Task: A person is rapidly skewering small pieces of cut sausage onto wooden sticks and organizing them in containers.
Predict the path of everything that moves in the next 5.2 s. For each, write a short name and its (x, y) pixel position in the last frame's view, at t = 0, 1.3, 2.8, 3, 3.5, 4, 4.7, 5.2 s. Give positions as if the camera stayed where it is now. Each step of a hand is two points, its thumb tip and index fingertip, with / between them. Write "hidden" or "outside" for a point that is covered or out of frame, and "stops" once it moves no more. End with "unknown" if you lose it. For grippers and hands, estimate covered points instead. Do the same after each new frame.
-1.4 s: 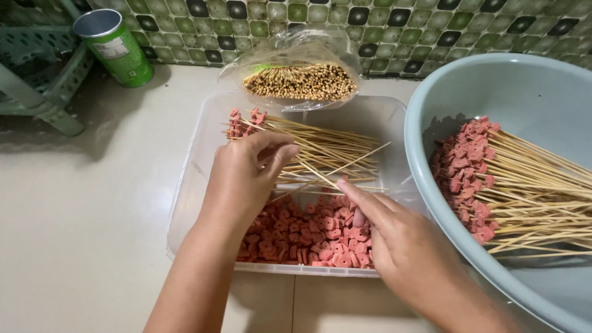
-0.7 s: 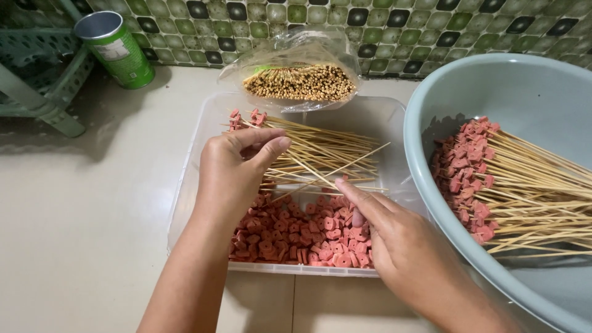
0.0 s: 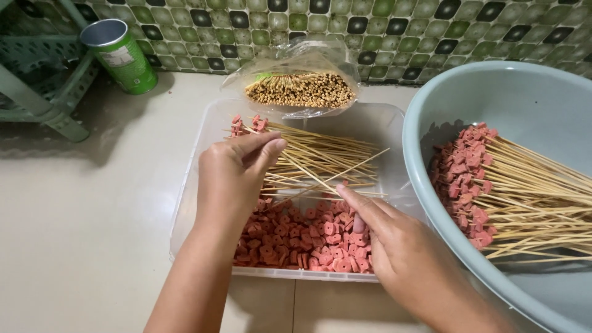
wooden skewer: hidden hidden (344, 129) (351, 158) (321, 153) (315, 174) (311, 172) (309, 173)
left hand: (281, 147)/(275, 134) (273, 125)/(269, 144) (372, 156)/(350, 177) (389, 238)/(383, 239) (318, 212)/(309, 221) (309, 230)/(315, 216) (325, 228)/(324, 225) (316, 213)/(314, 216)
right hand: (381, 242)/(342, 186) (367, 226)/(350, 190) (404, 180)/(364, 157) (385, 168)/(355, 150) (368, 209)/(346, 184) (360, 221)/(340, 196) stops

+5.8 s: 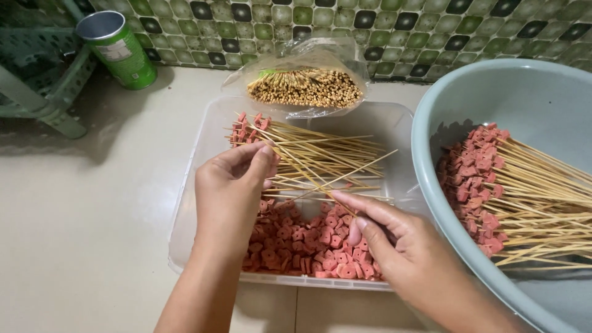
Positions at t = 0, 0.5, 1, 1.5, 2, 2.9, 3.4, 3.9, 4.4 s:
wooden skewer: (318, 183) (309, 184) (305, 186) (305, 184) (307, 184) (305, 189) (313, 198) hidden hidden
pink sausage slice: (273, 165) (257, 145) (259, 151) (257, 146) (263, 147) hidden hidden hidden hidden
left hand: (266, 152)/(269, 148) (249, 147)/(252, 139) (257, 151)/(256, 140) (256, 151)/(254, 142) (269, 154)/(260, 143) (271, 161)/(255, 138) (295, 195)/(299, 191) (282, 134)/(285, 142) (285, 132)/(290, 120)
right hand: (362, 229)/(335, 197) (363, 235)/(332, 201) (366, 236)/(331, 201) (365, 234)/(332, 199) (364, 234)/(331, 199) (366, 238)/(328, 203) (363, 232)/(331, 206) (363, 229)/(351, 184) (360, 230)/(347, 194)

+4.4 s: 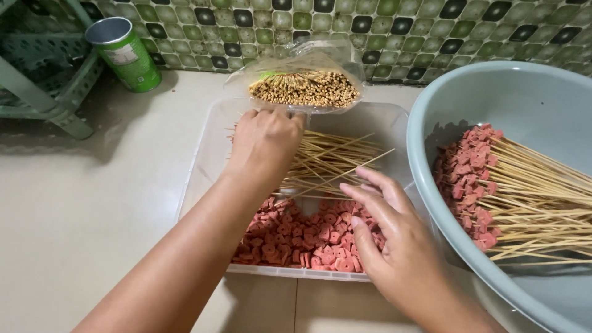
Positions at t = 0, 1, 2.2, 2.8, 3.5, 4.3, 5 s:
wooden skewer: hidden hidden hidden (355, 165) (317, 163) (308, 184) (311, 183)
bunch of sausage-tipped skewers: (319, 161) (319, 161) (319, 161) (319, 161) (319, 161) (306, 153) (320, 154)
left hand: (285, 132)/(290, 120) (290, 87)/(291, 91) (305, 81)/(310, 76) (427, 278)/(432, 271) (312, 220)/(311, 207) (278, 175)/(279, 168) (286, 139)/(279, 145)
right hand: (356, 226)/(343, 190) (354, 228)/(339, 202) (357, 226)/(335, 198) (383, 198)/(364, 173) (363, 214)/(347, 192) (355, 222)/(336, 205) (359, 223)/(339, 204)

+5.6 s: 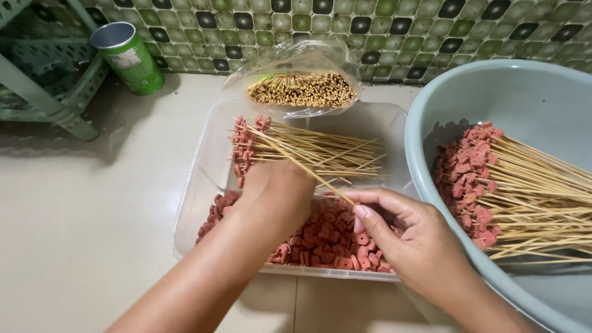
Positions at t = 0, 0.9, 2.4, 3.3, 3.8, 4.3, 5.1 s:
wooden skewer: (310, 172) (313, 177) (303, 184) (307, 183) (307, 186) (307, 185) (312, 198)
pink sausage slice: hidden hidden (259, 156) (273, 163) (273, 175) (270, 175) hidden
left hand: (308, 202)/(294, 189) (289, 213)/(293, 214) (256, 161)/(250, 149) (272, 168)/(269, 154) (277, 168)/(274, 152) (268, 162)/(268, 150) (289, 189)/(299, 181)
right hand: (360, 219)/(340, 199) (361, 220)/(341, 200) (359, 227)/(328, 198) (359, 225)/(328, 196) (356, 224)/(326, 198) (356, 226)/(327, 196) (356, 229)/(328, 202)

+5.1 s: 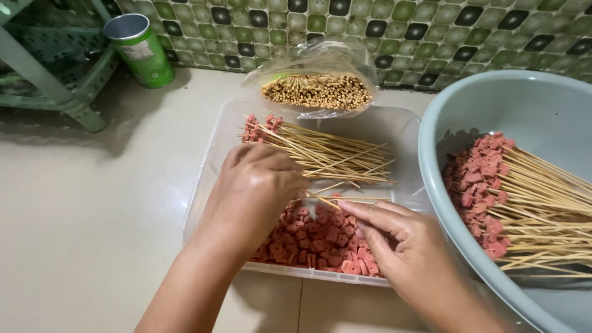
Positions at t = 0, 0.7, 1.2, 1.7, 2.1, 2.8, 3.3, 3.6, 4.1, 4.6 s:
wooden skewer: hidden hidden hidden hidden hidden (318, 116) (350, 164) (353, 164) (356, 164) (342, 170)
left hand: (300, 191)/(311, 182) (276, 139)/(278, 137) (282, 159)/(285, 142) (319, 94)/(312, 96) (312, 92)/(311, 103) (359, 146)/(361, 151) (482, 284)/(464, 285) (516, 251)/(514, 236) (298, 140)/(306, 125) (315, 244)/(314, 237)
right hand: (367, 234)/(339, 205) (354, 233)/(344, 202) (354, 233)/(342, 208) (355, 234)/(347, 215) (357, 235)/(349, 215) (359, 236)/(343, 208) (381, 199)/(369, 161) (362, 232)/(365, 189) (379, 214)/(357, 193) (372, 216)/(355, 202)

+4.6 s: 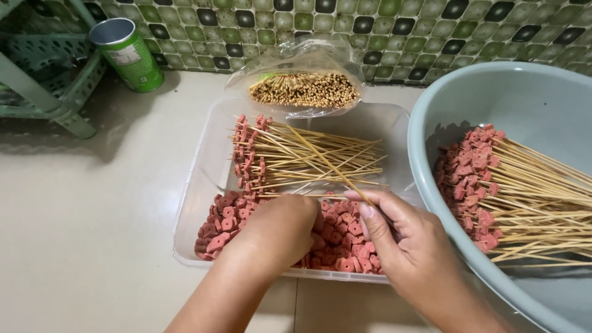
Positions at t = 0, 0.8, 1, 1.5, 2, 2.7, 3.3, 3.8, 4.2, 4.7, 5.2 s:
wooden skewer: (333, 167) (332, 170) (332, 170) (331, 173) (334, 172) (320, 174) (309, 184) stops
pink sausage slice: hidden hidden hidden hidden hidden (281, 143) (264, 148) (268, 147) (271, 153) (277, 151) (281, 157)
left hand: (310, 242)/(309, 235) (316, 236)/(321, 235) (325, 229)/(313, 234) (341, 250)/(319, 226) (340, 213)/(304, 232) (282, 162)/(286, 148) (260, 152)/(255, 135) (263, 155)/(256, 138) (271, 160)/(263, 140) (278, 161)/(273, 146) (278, 163)/(274, 152)
right hand: (364, 213)/(347, 199) (363, 216)/(347, 201) (363, 216)/(347, 201) (363, 218)/(345, 202) (361, 217)/(345, 199) (364, 222)/(342, 183) (365, 237)/(328, 194) stops

